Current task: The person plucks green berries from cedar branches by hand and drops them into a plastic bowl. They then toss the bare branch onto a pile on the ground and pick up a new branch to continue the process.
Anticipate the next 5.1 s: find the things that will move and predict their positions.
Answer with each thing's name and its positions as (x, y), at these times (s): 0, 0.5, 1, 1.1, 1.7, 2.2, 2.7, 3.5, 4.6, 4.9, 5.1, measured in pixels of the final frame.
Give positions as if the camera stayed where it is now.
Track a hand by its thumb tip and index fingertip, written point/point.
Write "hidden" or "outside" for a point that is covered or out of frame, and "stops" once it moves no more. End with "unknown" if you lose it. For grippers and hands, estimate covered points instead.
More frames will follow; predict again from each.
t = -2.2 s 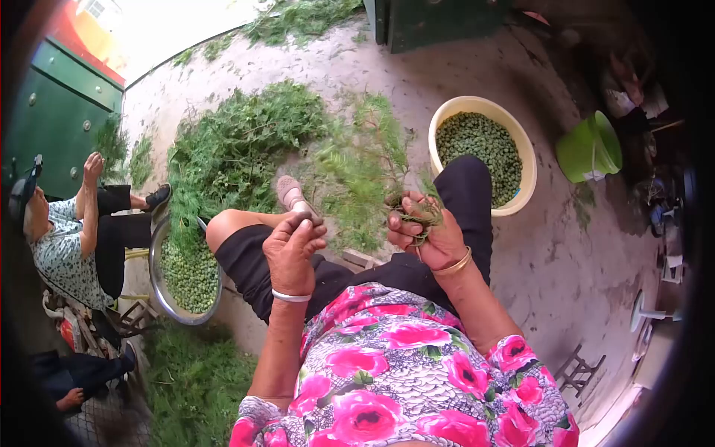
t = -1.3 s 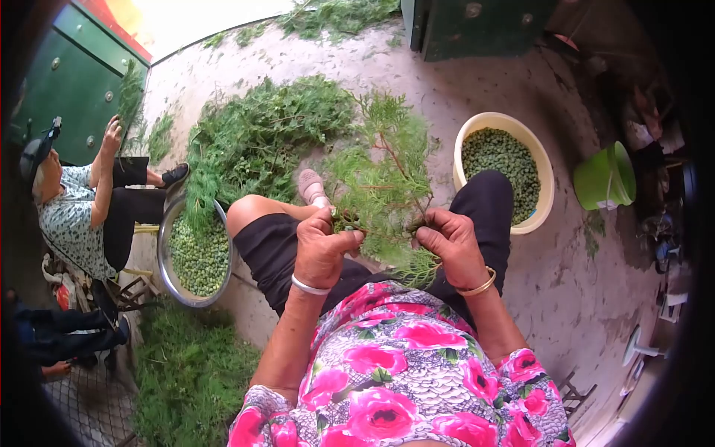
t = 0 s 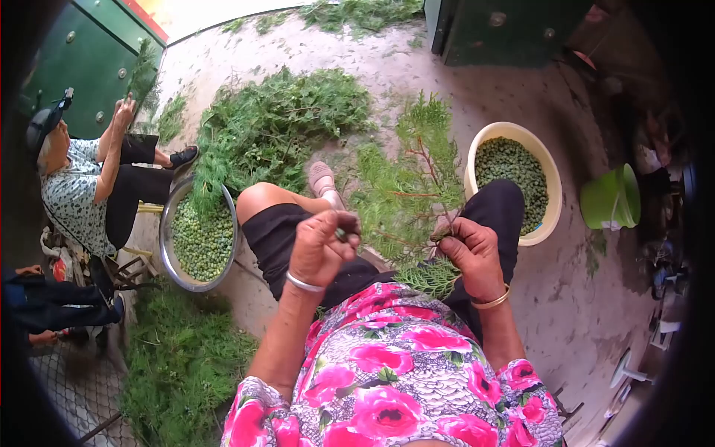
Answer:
feathery cedar branch: (416, 192) (408, 198) (404, 200) (405, 200) (452, 177) (459, 161) (537, 146) (391, 185) hidden hidden hidden
long cedar branch with berries: hidden hidden hidden hidden hidden hidden hidden hidden (341, 128) (360, 87) (389, 63)
left hand: (330, 210)/(346, 221) (355, 231)/(373, 229) (376, 248)/(382, 239) (375, 250)/(381, 243) (306, 229)/(318, 231) (348, 187)/(360, 186) (475, 188)/(480, 176) (369, 208)/(365, 213) (330, 145)/(323, 138) (354, 100)/(351, 100) (381, 79)/(380, 79)
right hand: (441, 241)/(440, 242) (434, 241)/(432, 242) (430, 246)/(426, 244) (431, 246)/(428, 244) (473, 212)/(465, 207) (475, 199)/(463, 198) (531, 189)/(525, 173) (426, 165)/(439, 165) (407, 128)/(417, 124) (398, 109)/(400, 111) (404, 85)/(397, 98)

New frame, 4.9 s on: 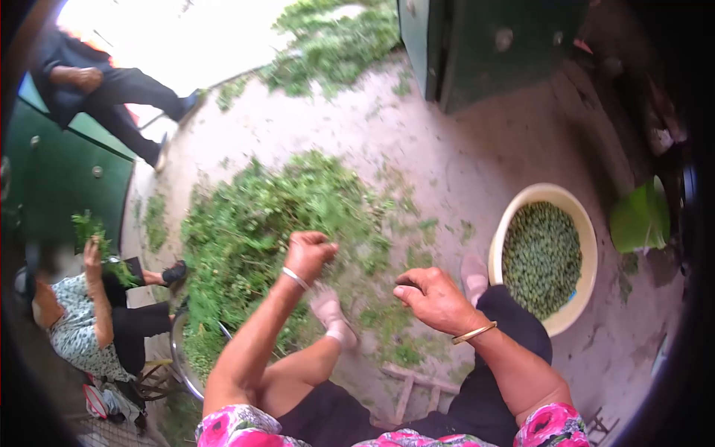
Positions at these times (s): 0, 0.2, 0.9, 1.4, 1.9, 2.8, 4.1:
long cedar branch with berries: (341, 223) (373, 217) (433, 233) (397, 245) (405, 227) (406, 235) (402, 285)
left hand: (336, 248)/(332, 249) (364, 266)/(363, 262) (394, 293)/(398, 283) (308, 246)/(357, 250) (377, 278)/(377, 267) (388, 269)/(381, 260) (370, 254)/(374, 257)
right hand: (398, 292)/(402, 282) (403, 256)/(395, 265) (428, 229)/(418, 225) (404, 265)/(399, 254) (406, 247)/(407, 250) (410, 246)/(408, 242) (412, 290)/(412, 287)

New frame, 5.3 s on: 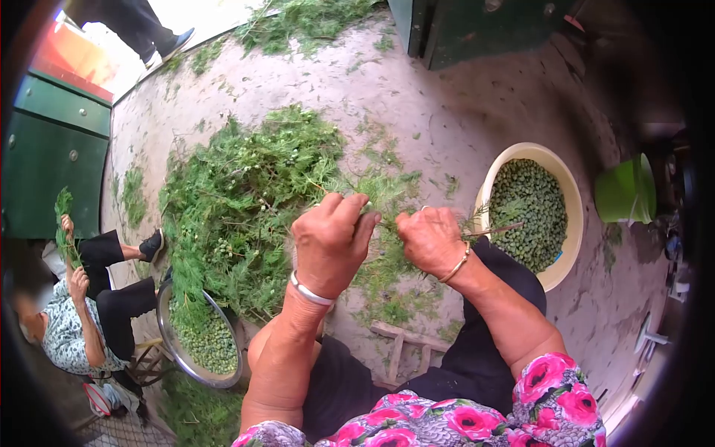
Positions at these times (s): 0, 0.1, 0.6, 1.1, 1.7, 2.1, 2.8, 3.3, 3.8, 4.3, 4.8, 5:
long cedar branch with berries: (402, 221) (407, 223) (414, 226) (395, 183) (380, 195) (376, 196) (398, 192) (406, 188) (380, 209) (378, 216) (374, 225) (374, 228)
handful of green berries: hidden hidden hidden (313, 220) hidden hidden (238, 209) (320, 222) hidden hidden hidden hidden
left hand: (368, 213)/(364, 202) (363, 215)/(361, 203) (349, 194)/(359, 200) (292, 189)/(309, 195) (294, 188)/(308, 191) (310, 199)/(334, 184) (228, 191)/(235, 189) (310, 192)/(320, 194) (317, 183)/(337, 173) (317, 187)/(333, 180) (329, 201)/(338, 191) (335, 200)/(344, 192)
right hand: (412, 234)/(411, 231) (411, 235)/(412, 233) (412, 233)/(411, 233) (398, 211)/(402, 204) (392, 225)/(398, 219) (389, 227)/(396, 219) (405, 215)/(409, 209) (416, 221)/(404, 192) (392, 248)/(378, 218) (382, 251)/(385, 251) (381, 259)/(380, 255) (378, 263)/(379, 259)

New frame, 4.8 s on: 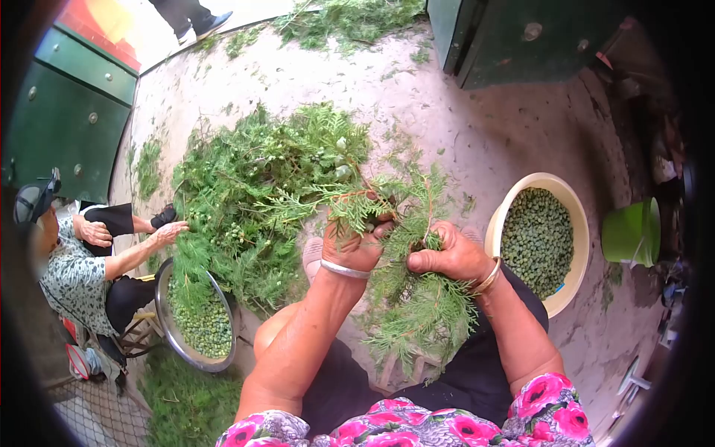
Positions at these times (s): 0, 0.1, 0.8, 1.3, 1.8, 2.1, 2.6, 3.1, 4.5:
long cedar branch with berries: (404, 229) (403, 232) (404, 235) (449, 218) (422, 235) (459, 192) (460, 214) (469, 229) (445, 224)
handful of green berries: hidden hidden hidden hidden (327, 186) (312, 182) (474, 190) hidden hidden
left hand: (364, 200)/(372, 192) (370, 201)/(377, 194) (383, 193)/(367, 178) (358, 189)/(359, 180) (333, 181)/(329, 176) (302, 168)/(311, 155) (477, 154)/(493, 138) (628, 177)/(629, 173) (386, 199)/(395, 200)
right hand: (408, 262)/(405, 259) (404, 265)/(404, 263) (405, 271)/(397, 260) (457, 224)/(452, 223) (424, 244)/(425, 245) (451, 204)/(452, 202) (450, 208)/(461, 221) (471, 209)/(467, 214) (459, 205)/(443, 244)

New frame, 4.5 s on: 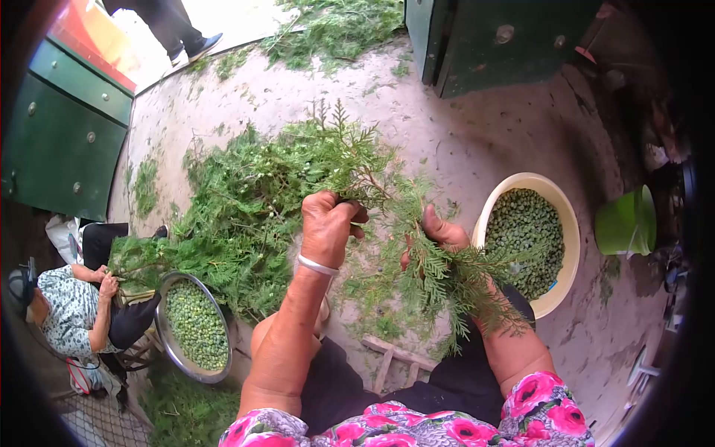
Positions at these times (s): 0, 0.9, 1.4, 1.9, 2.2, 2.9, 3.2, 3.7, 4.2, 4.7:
long cedar branch with berries: (411, 223) (388, 213) (393, 195) (413, 199) (408, 203) (403, 208) (402, 209) (397, 214) (399, 232) (404, 238)
left hand: (355, 204)/(364, 204) (377, 199)/(375, 187) (401, 220)/(402, 209) (336, 184)/(338, 180) (378, 206)/(370, 197) (300, 182)/(317, 193) (360, 213)/(359, 200) (363, 207)/(366, 212) (378, 217)/(377, 197) (381, 219)/(383, 206)
right hand: (423, 205)/(411, 242) (400, 209)/(394, 249) (398, 215)/(391, 204) (415, 199)/(406, 198) (404, 208)/(397, 208) (400, 212)/(395, 214) (398, 217)/(395, 221) (389, 226)/(387, 216) (400, 237)/(396, 231) (405, 248)/(383, 230)

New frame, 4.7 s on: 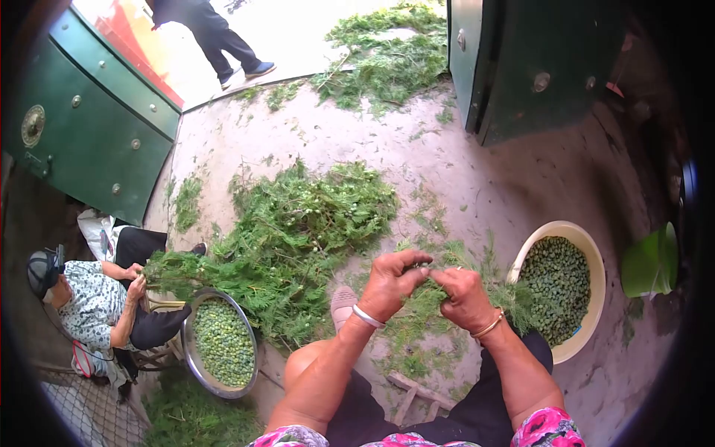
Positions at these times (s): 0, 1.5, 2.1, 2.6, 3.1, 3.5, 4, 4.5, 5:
long cedar branch with berries: (447, 285) (468, 285) (444, 267) (458, 259) (482, 238) (504, 243) (515, 216) hidden hidden
handful of green berries: hidden hidden (358, 251) (316, 240) (464, 262) hidden hidden hidden hidden
small bare twig: hidden hidden hidden hidden hidden hidden (438, 332) (391, 386) hidden
left hand: (429, 268)/(432, 256) (413, 278)/(405, 269) (355, 226)/(363, 232) (309, 220)/(317, 221) (441, 217)/(478, 237) (614, 248)/(603, 225) (436, 339)/(437, 341) (382, 388)/(379, 392) (390, 125)/(385, 132)
right hand: (446, 294)/(429, 277) (441, 293)/(432, 277) (452, 269)/(446, 265) (465, 253)/(461, 251) (477, 246)/(476, 248) (490, 241)/(487, 245) (512, 234)/(509, 236) (493, 250)/(497, 268) (492, 253)/(485, 258)

